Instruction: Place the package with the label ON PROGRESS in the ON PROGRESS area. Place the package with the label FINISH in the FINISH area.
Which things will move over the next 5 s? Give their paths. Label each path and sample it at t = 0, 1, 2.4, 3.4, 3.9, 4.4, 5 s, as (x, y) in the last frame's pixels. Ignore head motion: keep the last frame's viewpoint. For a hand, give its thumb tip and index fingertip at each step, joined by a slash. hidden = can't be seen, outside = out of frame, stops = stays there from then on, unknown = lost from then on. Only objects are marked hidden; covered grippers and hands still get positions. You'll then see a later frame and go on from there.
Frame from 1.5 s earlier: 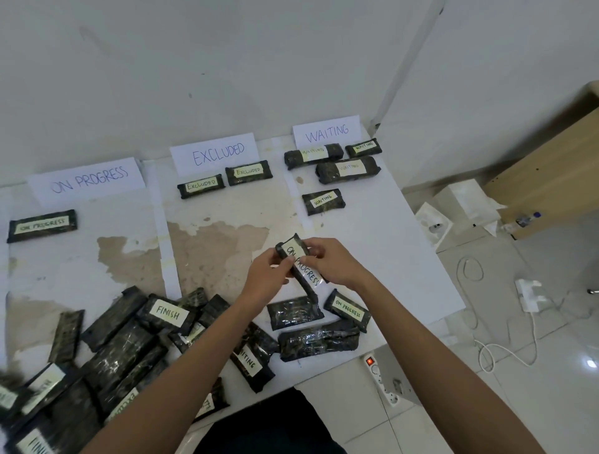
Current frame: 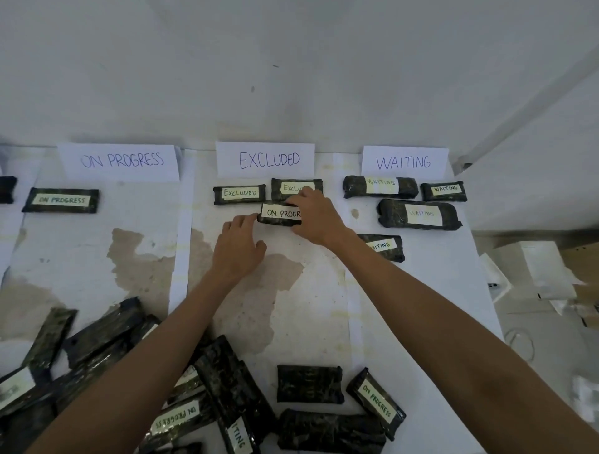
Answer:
black package labeled ON PROGRESS: (285, 214) (135, 203) (143, 203) stops
black package labeled FINISH: (148, 330) (148, 330) (167, 340) outside outside outside outside
left hand: (258, 241)/(252, 212) (107, 241)/(94, 215) (103, 343)/(117, 316) outside outside outside outside
right hand: (294, 225)/(289, 198) (145, 214)/(144, 188) (154, 367)/(175, 322) outside outside outside outside

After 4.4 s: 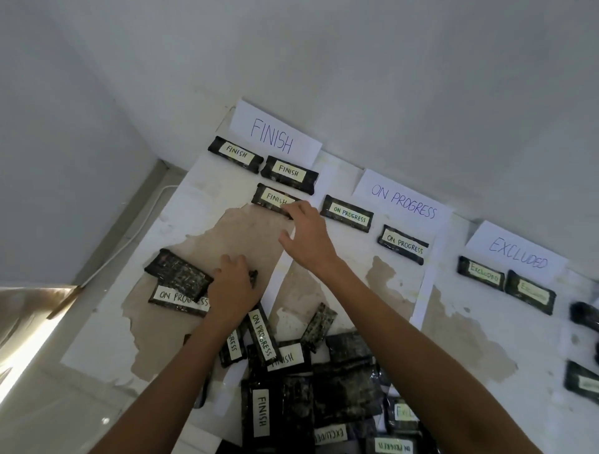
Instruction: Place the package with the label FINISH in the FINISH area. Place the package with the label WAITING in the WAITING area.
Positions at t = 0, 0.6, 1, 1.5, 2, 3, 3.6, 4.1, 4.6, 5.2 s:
black package labeled FINISH: (243, 286) (261, 276) (274, 279) (238, 201) (218, 181) (223, 182) stops
black package labeled WAITING: (179, 273) (179, 273) (179, 273) (179, 273) (179, 273) (189, 270) (248, 285) (333, 302) (382, 341) (569, 422)
left hand: (260, 276)/(242, 271) (254, 263)/(258, 256) (262, 268)/(265, 267) (209, 216)/(196, 196) (194, 224)/(187, 198) (152, 263)/(158, 247) (240, 273)/(244, 260) (314, 298)/(320, 282) (366, 332)/(373, 322) (559, 408)/(555, 386)
right hand: (284, 230)/(283, 206) (260, 303)/(274, 264) (269, 307)/(282, 268) (246, 219)/(250, 194) (226, 193)/(228, 173) (211, 265)/(199, 261) (253, 296)/(257, 281) (354, 314)/(354, 309) (402, 363)/(421, 326) outside

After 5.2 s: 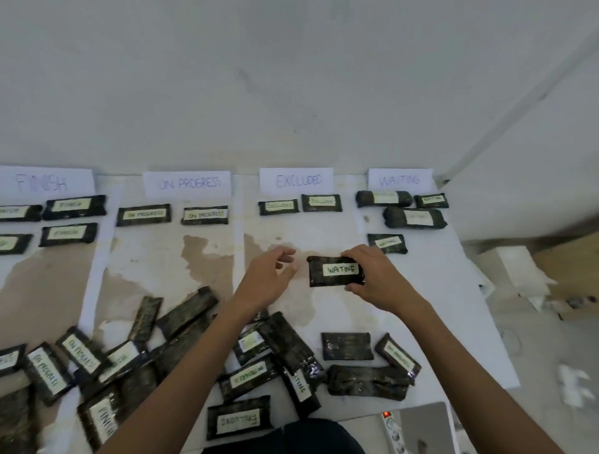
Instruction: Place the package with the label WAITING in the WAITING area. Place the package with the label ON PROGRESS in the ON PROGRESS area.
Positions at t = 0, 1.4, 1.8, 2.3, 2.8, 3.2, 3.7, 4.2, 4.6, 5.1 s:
black package labeled WAITING: (337, 271) (429, 245) stops
small black package labeled ON PROGRESS: (399, 356) (399, 356) (399, 356) (386, 341) (336, 298) (274, 279) (200, 241) (195, 232) stops
black package labeled EXCLUDED: (187, 312) (187, 312) (187, 312) (187, 312) (187, 312) (187, 312) (187, 312) (187, 312) (179, 314) (172, 303)
glossy black package labeled ON PROGRESS: (347, 345) (347, 345) (347, 345) (348, 346) (323, 334) stops
left hand: (295, 261)/(296, 250) (381, 278)/(384, 262) (367, 329)/(370, 312) (356, 334)/(358, 316) (313, 301)/(317, 295) (252, 284)/(256, 278) (162, 251)/(161, 239) (154, 250)/(157, 234) (152, 278)/(161, 264) (144, 295)/(157, 286)
right hand: (344, 285)/(341, 253) (435, 267)/(432, 245) (407, 340)/(402, 313) (391, 346)/(385, 332) (339, 315)/(337, 290) (285, 291)/(277, 263) (210, 248)/(205, 229) (205, 240)/(199, 222) (192, 292)/(175, 282) (185, 297)/(181, 288)

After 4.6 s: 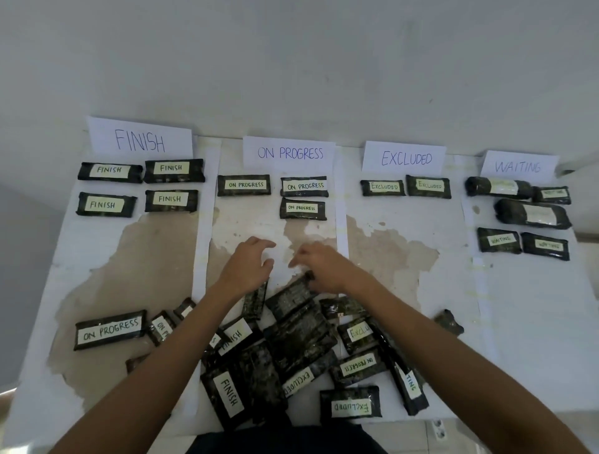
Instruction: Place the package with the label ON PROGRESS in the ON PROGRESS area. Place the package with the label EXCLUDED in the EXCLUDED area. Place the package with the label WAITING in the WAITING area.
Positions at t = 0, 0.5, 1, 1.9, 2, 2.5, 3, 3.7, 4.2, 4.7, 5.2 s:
black package labeled EXCLUDED: (291, 296) (289, 284) (284, 274) (369, 208) (367, 209) (373, 209) stops
wide black package labeled WAITING: (393, 334) (393, 334) (393, 334) (393, 334) (393, 334) (393, 334) (393, 334) (425, 330) (439, 312) (509, 286) (501, 269)
left hand: (270, 258)/(274, 242) (264, 275)/(273, 265) (257, 268)/(266, 256) (351, 223)/(349, 207) (353, 224)/(350, 208) (361, 235)/(358, 216) (377, 310)/(373, 289) (391, 327)/(386, 309) (420, 311)/(424, 312) (470, 287)/(464, 276) (452, 276)/(448, 268)
right hand: (308, 276)/(289, 262) (307, 282)/(299, 271) (296, 289)/(291, 257) (385, 220)/(382, 198) (382, 220)/(378, 197) (391, 221)/(385, 198) (392, 311)/(386, 281) (432, 331)/(417, 314) (436, 335)/(432, 287) (522, 299)/(508, 270) (513, 279)/(499, 254)

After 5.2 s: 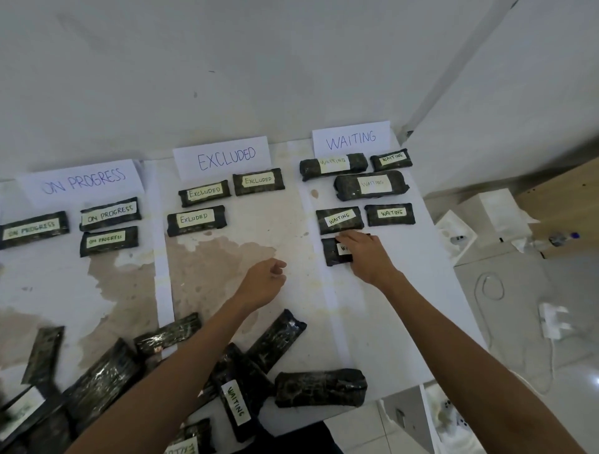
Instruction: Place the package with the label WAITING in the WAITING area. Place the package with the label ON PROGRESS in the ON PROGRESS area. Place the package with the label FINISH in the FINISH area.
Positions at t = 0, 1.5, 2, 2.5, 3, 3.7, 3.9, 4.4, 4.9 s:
glossy black package labeled ON PROGRESS: (275, 341) (264, 321) (231, 304) (119, 300) (32, 269) (31, 263) stops
small black package labeled FINISH: (44, 354) (44, 354) (44, 354) (44, 354) (44, 354) (44, 354) (44, 354) (14, 341) (13, 350)
left hand: (282, 273)/(285, 263) (246, 312)/(241, 299) (234, 301)/(232, 281) (120, 320)/(112, 277) (22, 287)/(26, 250) (24, 281)/(26, 244) (7, 307)/(18, 282) outside/(0, 335) outside
right hand: (356, 257)/(339, 234) (276, 344)/(279, 329) (237, 307)/(239, 302) (122, 300)/(132, 292) (89, 290)/(94, 282) (76, 307)/(72, 296) (56, 333)/(32, 326) (20, 341)/(21, 332) (6, 345)/(14, 346)

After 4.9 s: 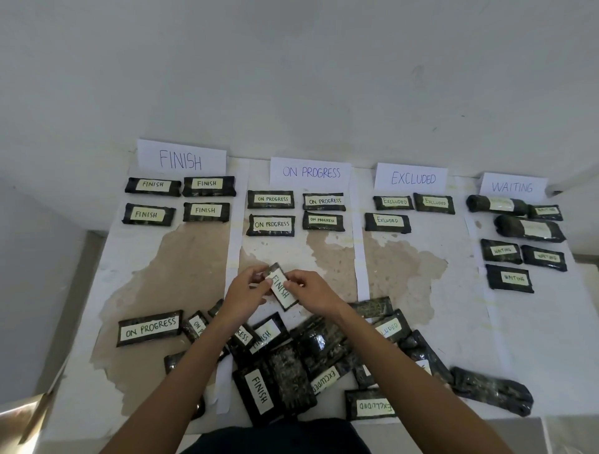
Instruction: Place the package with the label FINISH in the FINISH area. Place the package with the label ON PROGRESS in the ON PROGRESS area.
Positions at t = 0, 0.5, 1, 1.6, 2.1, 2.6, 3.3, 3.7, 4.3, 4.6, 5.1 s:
small black package labeled FINISH: (280, 286) (226, 259) (203, 240) stops
long black package labeled ON PROGRESS: (150, 328) (150, 328) (150, 328) (154, 327) (186, 292) (263, 256) (269, 252) stops
narrow black package labeled ON PROGRESS: (239, 330) (239, 330) (239, 330) (239, 330) (239, 330) (239, 330) (239, 330) (236, 326) (263, 301) (306, 272) (326, 250)
left hand: (269, 277)/(269, 266) (209, 258)/(207, 249) (162, 264)/(162, 249) (144, 345)/(150, 315) (189, 311)/(179, 284) (257, 267)/(259, 243) (254, 264)/(263, 249) (213, 322)/(234, 307) (247, 316)/(248, 296) (297, 282)/(299, 264) (275, 259)/(279, 227)
right hand: (286, 281)/(280, 283) (236, 270)/(230, 246) (213, 243)/(209, 227) (197, 276)/(187, 253) (233, 274)/(226, 255) (288, 267)/(287, 249) (292, 272)/(289, 255) (271, 301)/(265, 289) (285, 295)/(280, 275) (318, 282)/(311, 262) (338, 256)/(332, 240)

